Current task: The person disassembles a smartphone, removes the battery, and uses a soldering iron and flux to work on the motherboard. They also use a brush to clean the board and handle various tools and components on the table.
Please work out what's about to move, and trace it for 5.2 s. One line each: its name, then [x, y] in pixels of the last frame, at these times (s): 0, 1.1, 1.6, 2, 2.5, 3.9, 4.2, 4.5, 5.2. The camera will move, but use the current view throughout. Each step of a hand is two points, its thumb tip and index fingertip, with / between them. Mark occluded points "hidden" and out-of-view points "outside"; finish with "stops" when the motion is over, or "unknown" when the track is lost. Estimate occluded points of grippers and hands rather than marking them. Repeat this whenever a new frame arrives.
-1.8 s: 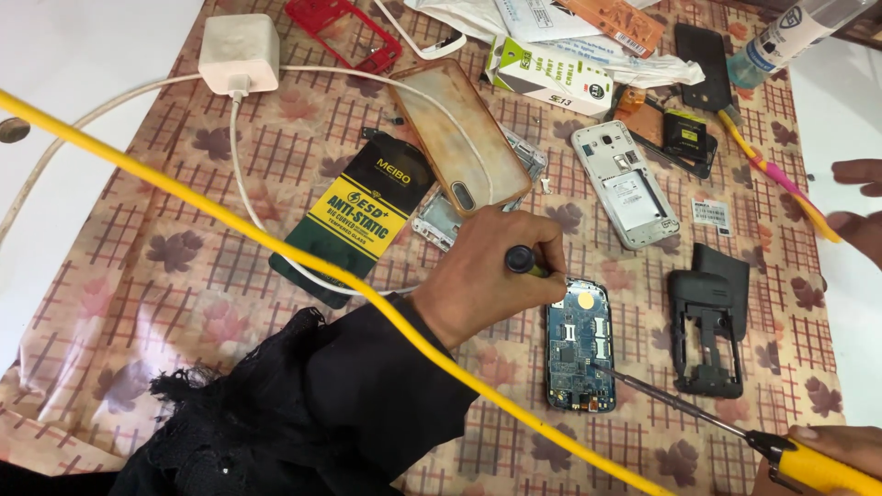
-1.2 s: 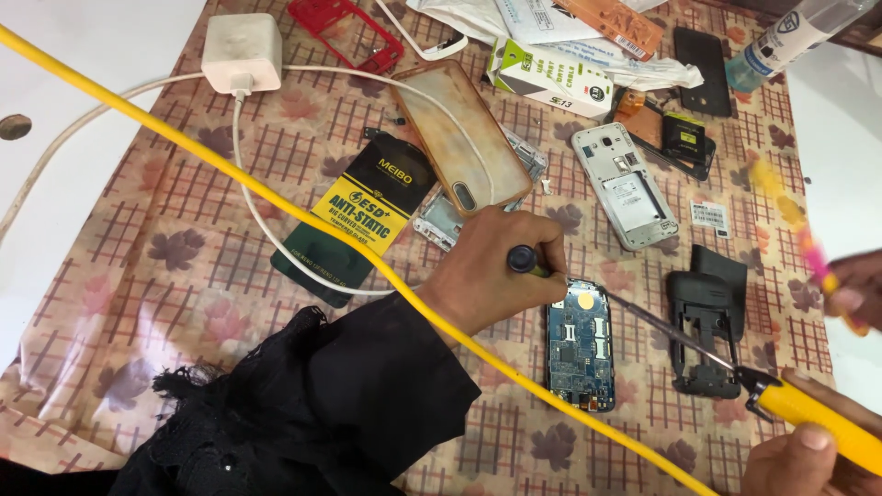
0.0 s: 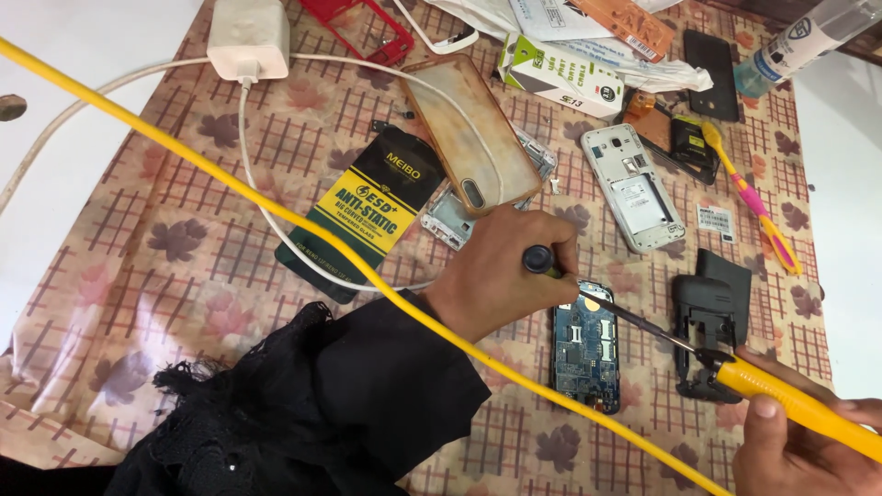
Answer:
right hand: [769, 386]/[770, 380] [756, 384]/[767, 378] [763, 390]/[772, 387] [757, 392]/[771, 386] [752, 381]/[760, 377] [756, 383]/[775, 376] stops

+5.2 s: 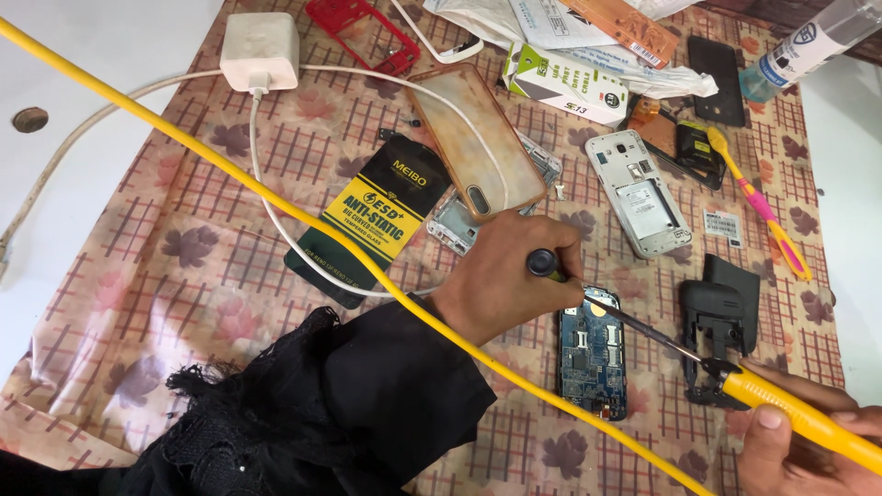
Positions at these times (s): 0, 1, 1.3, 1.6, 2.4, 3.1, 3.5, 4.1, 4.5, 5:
yellow soldering iron: [737, 383] [737, 382] [739, 385] [736, 383] [738, 382] [741, 379] [742, 376] [734, 378] [739, 388] [745, 399]
right hand: [765, 396]/[776, 393] [767, 400]/[776, 392] [771, 405]/[779, 395] [769, 403]/[781, 392] [763, 398]/[807, 404] [770, 403]/[783, 398] [775, 391]/[791, 385] [768, 391]/[777, 388] [768, 397]/[780, 401] [782, 423]/[787, 420]

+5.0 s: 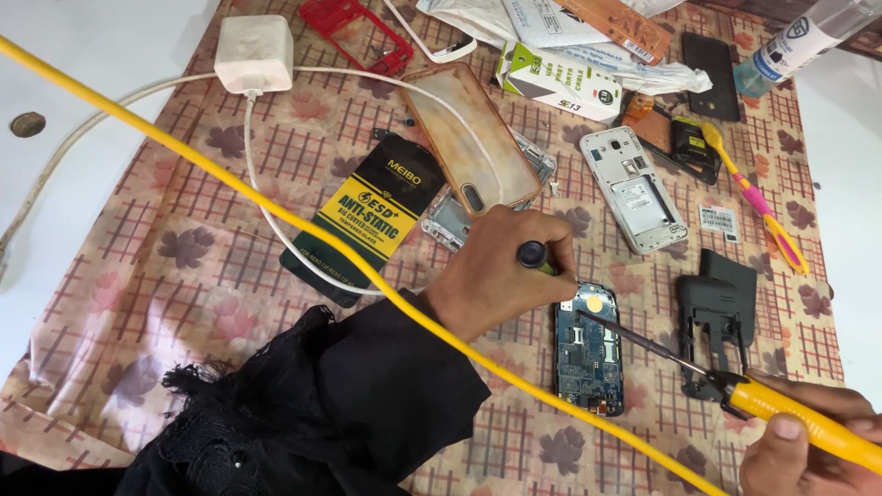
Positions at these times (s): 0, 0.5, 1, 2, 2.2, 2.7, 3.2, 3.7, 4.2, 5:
yellow soldering iron: [744, 394] [750, 392] [743, 376] [775, 392] [777, 397] [773, 393] [773, 394] [774, 390] stops
right hand: [782, 417]/[786, 414] [781, 409]/[780, 393] [774, 401]/[775, 391] [811, 429]/[796, 404] [816, 432]/[798, 403] [808, 430]/[794, 404] [812, 426]/[800, 404] [812, 419]/[804, 403] [805, 399]/[807, 398] [805, 400]/[807, 394]

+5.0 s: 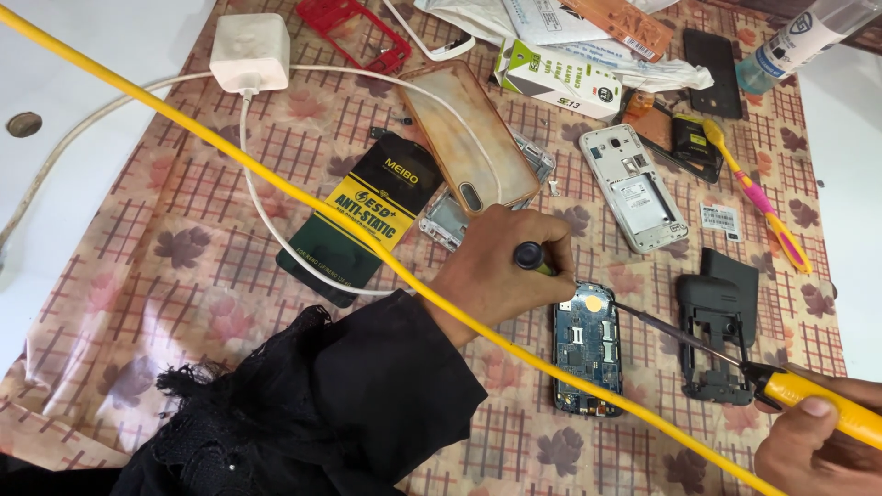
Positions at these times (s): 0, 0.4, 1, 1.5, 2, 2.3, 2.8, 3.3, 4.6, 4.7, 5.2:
yellow soldering iron: [779, 387] [806, 410] [783, 408] [812, 417] [779, 411] [782, 411] [781, 415] [775, 415] [836, 419] [837, 399] [838, 311]
right hand: [808, 401]/[810, 395] [846, 437]/[814, 424] [822, 434]/[804, 418] [854, 446]/[819, 423] [826, 444]/[807, 428] [816, 422]/[805, 418] [821, 440]/[812, 427] [816, 429]/[812, 424] [851, 447]/[837, 423] [858, 457]/[835, 432] outside/[869, 326]

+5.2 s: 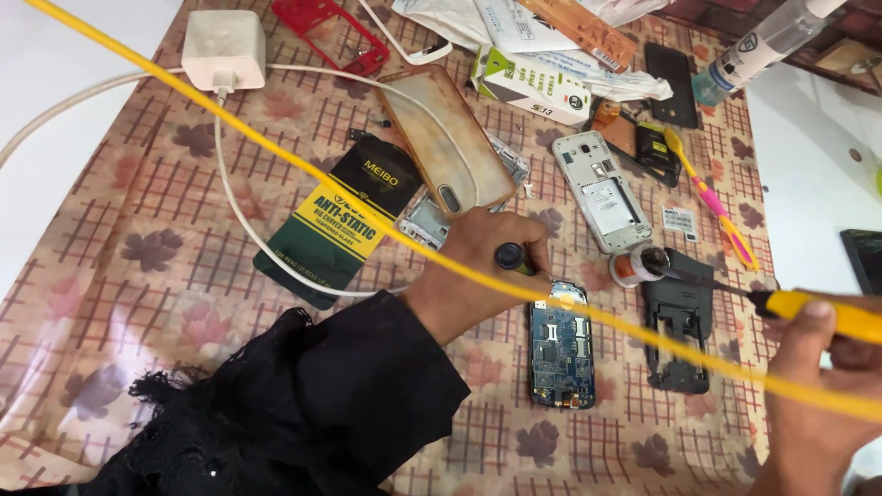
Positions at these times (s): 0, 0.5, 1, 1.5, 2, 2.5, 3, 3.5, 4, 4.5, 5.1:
yellow soldering iron: [781, 304] [765, 267] [830, 295] [756, 332] [715, 336] [715, 340] [714, 343] [709, 351] [710, 351] [705, 357] [701, 363]
right hand: [819, 317]/[807, 317] [797, 266]/[802, 263] [825, 308]/[809, 314] [800, 350]/[781, 347] [759, 332]/[774, 331] [758, 348]/[757, 348] [754, 346]/[758, 351] [748, 367]/[783, 364] [757, 359]/[771, 352] [723, 324]/[725, 293] [725, 356]/[716, 352]

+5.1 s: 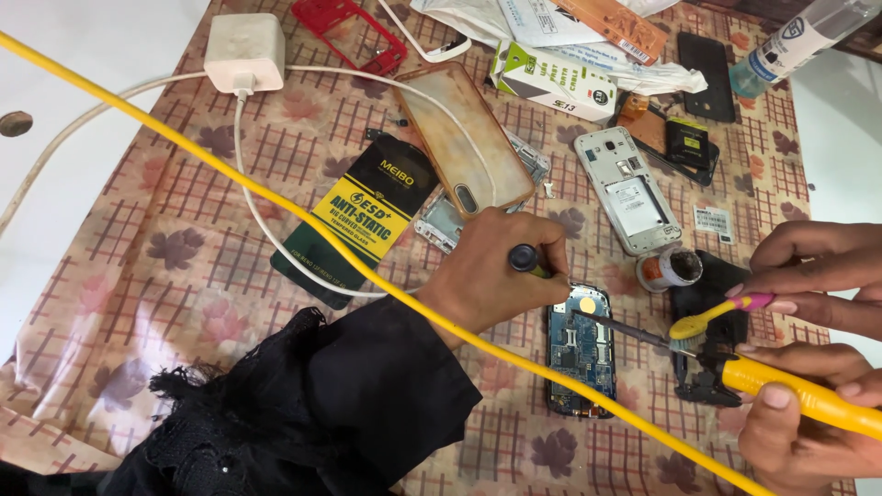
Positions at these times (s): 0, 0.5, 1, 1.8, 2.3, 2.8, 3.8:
right hand: [762, 368]/[751, 362] [764, 370]/[757, 374] [762, 360]/[757, 345] [751, 335]/[748, 274] [758, 325]/[743, 268] [767, 366]/[767, 351] [775, 373]/[766, 376]

